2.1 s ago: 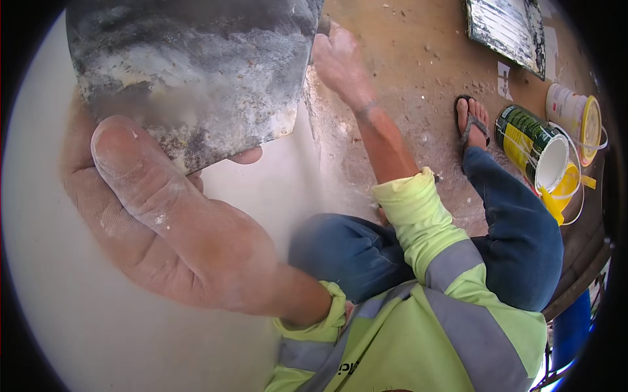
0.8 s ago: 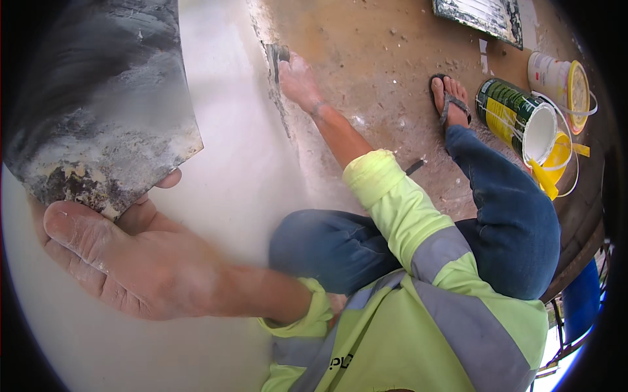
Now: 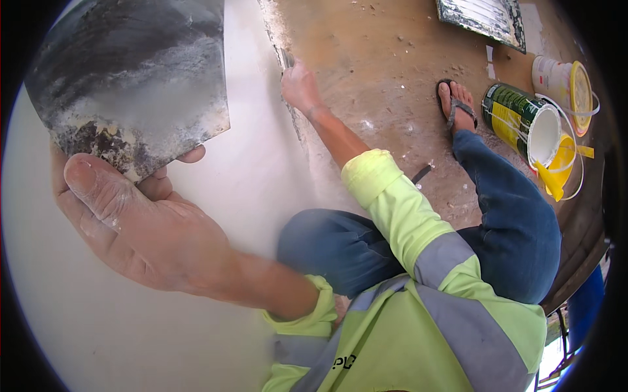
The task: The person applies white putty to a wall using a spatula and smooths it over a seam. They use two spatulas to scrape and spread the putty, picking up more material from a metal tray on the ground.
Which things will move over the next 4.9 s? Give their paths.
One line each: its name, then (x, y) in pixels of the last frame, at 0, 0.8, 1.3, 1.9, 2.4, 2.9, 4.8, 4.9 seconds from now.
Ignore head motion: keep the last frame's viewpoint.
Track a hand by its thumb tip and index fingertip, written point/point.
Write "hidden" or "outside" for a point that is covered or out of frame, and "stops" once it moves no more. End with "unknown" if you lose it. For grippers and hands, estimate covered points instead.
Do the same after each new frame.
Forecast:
wide metal putty spatula: (132, 78) (123, 88) (127, 79) (166, 110) (446, 68) (464, 58) (449, 59) (447, 60)
metal putty spatula: (285, 59) (293, 50) (241, 67) outside outside outside outside outside
left hand: (71, 155)/(93, 119) (66, 168)/(86, 136) (68, 171)/(85, 131) (121, 164)/(125, 118) (434, 67)/(428, 62) (452, 53)/(448, 49) (437, 58)/(436, 58) (438, 59)/(437, 58)
right hand: (288, 68)/(290, 58) (292, 57)/(292, 57) (251, 73)/(250, 61) unknown

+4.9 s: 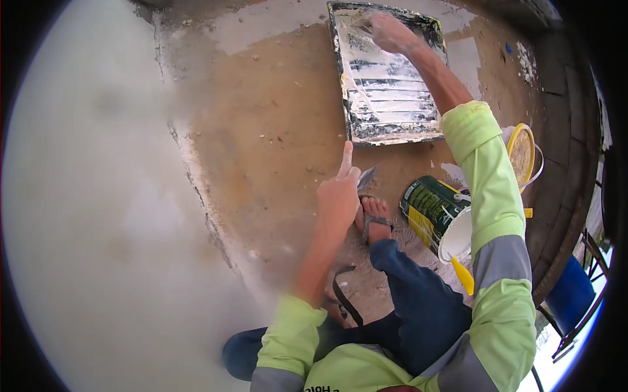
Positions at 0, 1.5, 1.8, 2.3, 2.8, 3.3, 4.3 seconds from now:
wide metal putty spatula: (366, 179) (367, 177) (370, 177) (370, 177) (368, 178) (369, 177) (440, 194)
metal putty spatula: (363, 26) (369, 60) (384, 38) (374, 63) (388, 91) (418, 99) (491, 144)
left hand: (356, 180)/(355, 181) (356, 186)/(354, 180) (360, 183)/(357, 180) (359, 181)/(355, 182) (357, 180)/(354, 180) (357, 177)/(351, 177) (419, 198)/(419, 152)
right hand: (381, 26)/(376, 19) (390, 66)/(371, 56) (402, 46)/(386, 35) (396, 66)/(379, 60) (409, 90)/(390, 87) (436, 102)/(419, 102) (496, 161)/(497, 162)

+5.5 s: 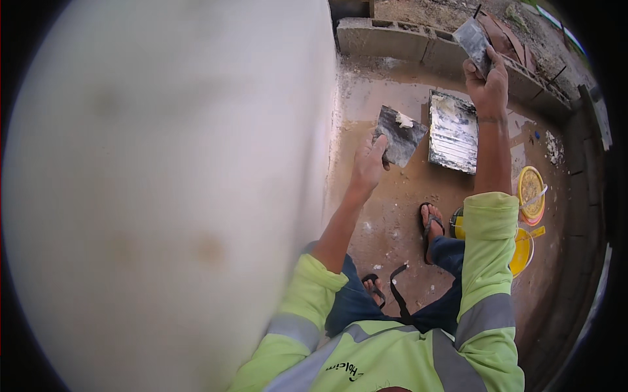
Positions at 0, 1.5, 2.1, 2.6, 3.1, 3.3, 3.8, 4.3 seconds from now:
wide metal putty spatula: (399, 135) (373, 120) (302, 135) (311, 136) (311, 138) (313, 135) (319, 146) (309, 137)
metal putty spatula: (474, 44) (418, 143) (358, 157) (318, 183) (325, 174) (328, 184) hidden hidden
left hand: (380, 134)/(385, 135) (359, 124)/(364, 118) (296, 155)/(292, 141) (294, 154)/(286, 141) (298, 150)/(294, 141) (295, 149)/(290, 138) (303, 148)/(300, 141) (292, 142)/(287, 135)
right hand: (486, 50)/(481, 43) (434, 131)/(420, 129) (372, 150)/(363, 148) (321, 178)/(317, 172) (325, 169)/(321, 169) (328, 178)/(322, 174) (331, 164)/(333, 167) (317, 170)/(316, 168)

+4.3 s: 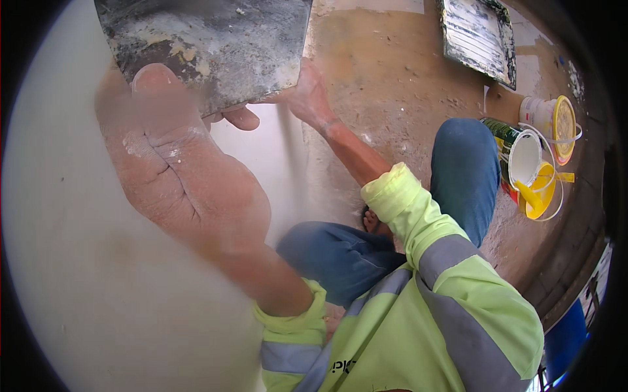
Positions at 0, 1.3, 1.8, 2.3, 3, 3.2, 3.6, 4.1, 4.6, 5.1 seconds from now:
wide metal putty spatula: (211, 39) (225, 66) (249, 50) (217, 46) (249, 19) (217, 46) (240, 43) (231, 51) (216, 58) (239, 56)
metal putty spatula: hidden (312, 67) (313, 69) (315, 71) (316, 60) (294, 70) (313, 80) (324, 74) (320, 91) (304, 78)
left hand: (150, 80)/(164, 56) (171, 82)/(181, 57) (189, 53)/(199, 35) (160, 73)/(176, 52) (191, 50)/(201, 32) (161, 61)/(179, 39) (183, 45)/(204, 25) (167, 66)/(183, 42) (164, 69)/(182, 44) (193, 40)/(207, 21)
right hand: (289, 74)/(288, 71) (307, 58)/(311, 59) (306, 48)/(302, 52) (320, 76)/(310, 65) (316, 55)/(310, 59) (286, 68)/(279, 66) (316, 78)/(310, 73) (323, 88)/(314, 72) (325, 90)/(322, 87) (303, 63)/(300, 67)

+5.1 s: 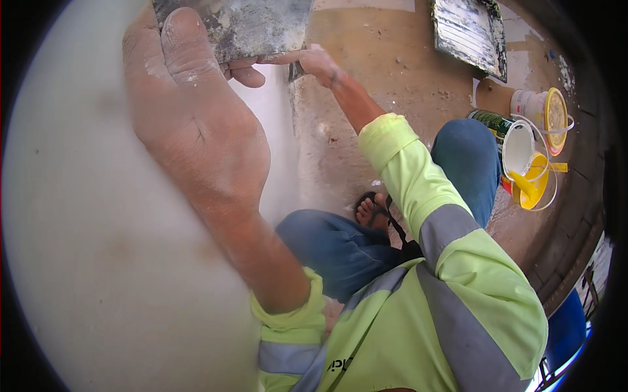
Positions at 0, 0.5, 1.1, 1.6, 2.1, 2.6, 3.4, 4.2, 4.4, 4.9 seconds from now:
wide metal putty spatula: (240, 26) (194, 27) (236, 22) (222, 24) (210, 12) outside (198, 5) (197, 14) (206, 8) (210, 18)
metal putty spatula: (296, 71) (294, 32) (303, 55) (290, 46) (304, 42) (301, 38) (282, 60) (306, 62) (281, 40) (309, 63)
left hand: (195, 4)/outside (131, 43)/(161, 19) (190, 7)/outside (167, 10)/(184, 3) (158, 22)/(177, 19) (162, 23)/(176, 19) (134, 53)/(141, 49) (126, 66)/(150, 63) (147, 51)/(159, 50) (153, 54)/(159, 51)
right hand: (295, 56)/(292, 60) (290, 28)/(288, 37) (304, 40)/(304, 42) (289, 35)/(287, 40) (314, 53)/(300, 38) (308, 48)/(299, 38) (298, 72)/(287, 49) (311, 75)/(297, 54) (303, 60)/(286, 40) (316, 57)/(313, 57)

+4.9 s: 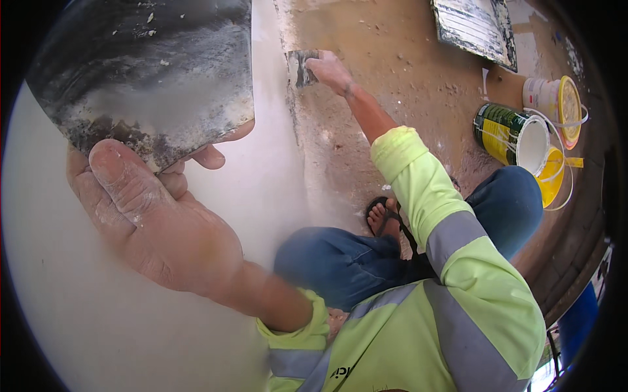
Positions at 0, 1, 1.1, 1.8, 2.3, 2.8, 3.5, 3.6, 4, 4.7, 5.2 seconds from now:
wide metal putty spatula: (147, 73) (133, 82) (145, 66) (137, 68) (150, 66) (143, 48) (133, 54) (147, 40) (138, 60) (152, 40) (146, 60)
metal putty spatula: (303, 68) (285, 71) (302, 73) (298, 94) (287, 49) (265, 47) (288, 44) (288, 29) (293, 39) (284, 38) outside
left hand: (94, 145)/(112, 118) (86, 138)/(110, 113) (100, 119)/(122, 94) (88, 127)/(113, 98) (105, 104)/(132, 76) (79, 109)/(110, 84) (73, 130)/(103, 98) (82, 109)/(113, 85) (74, 122)/(109, 99) (102, 85)/(127, 60) (96, 150)/(117, 111)
right hand: (310, 60)/(307, 61) (286, 75)/(279, 74) (307, 66)/(304, 70) (307, 97)/(295, 90) (284, 41)/(289, 46) (271, 53)/(259, 47) (297, 59)/(280, 39) (296, 40)/(281, 26) (301, 51)/(279, 33) (284, 34)/(282, 33) outside

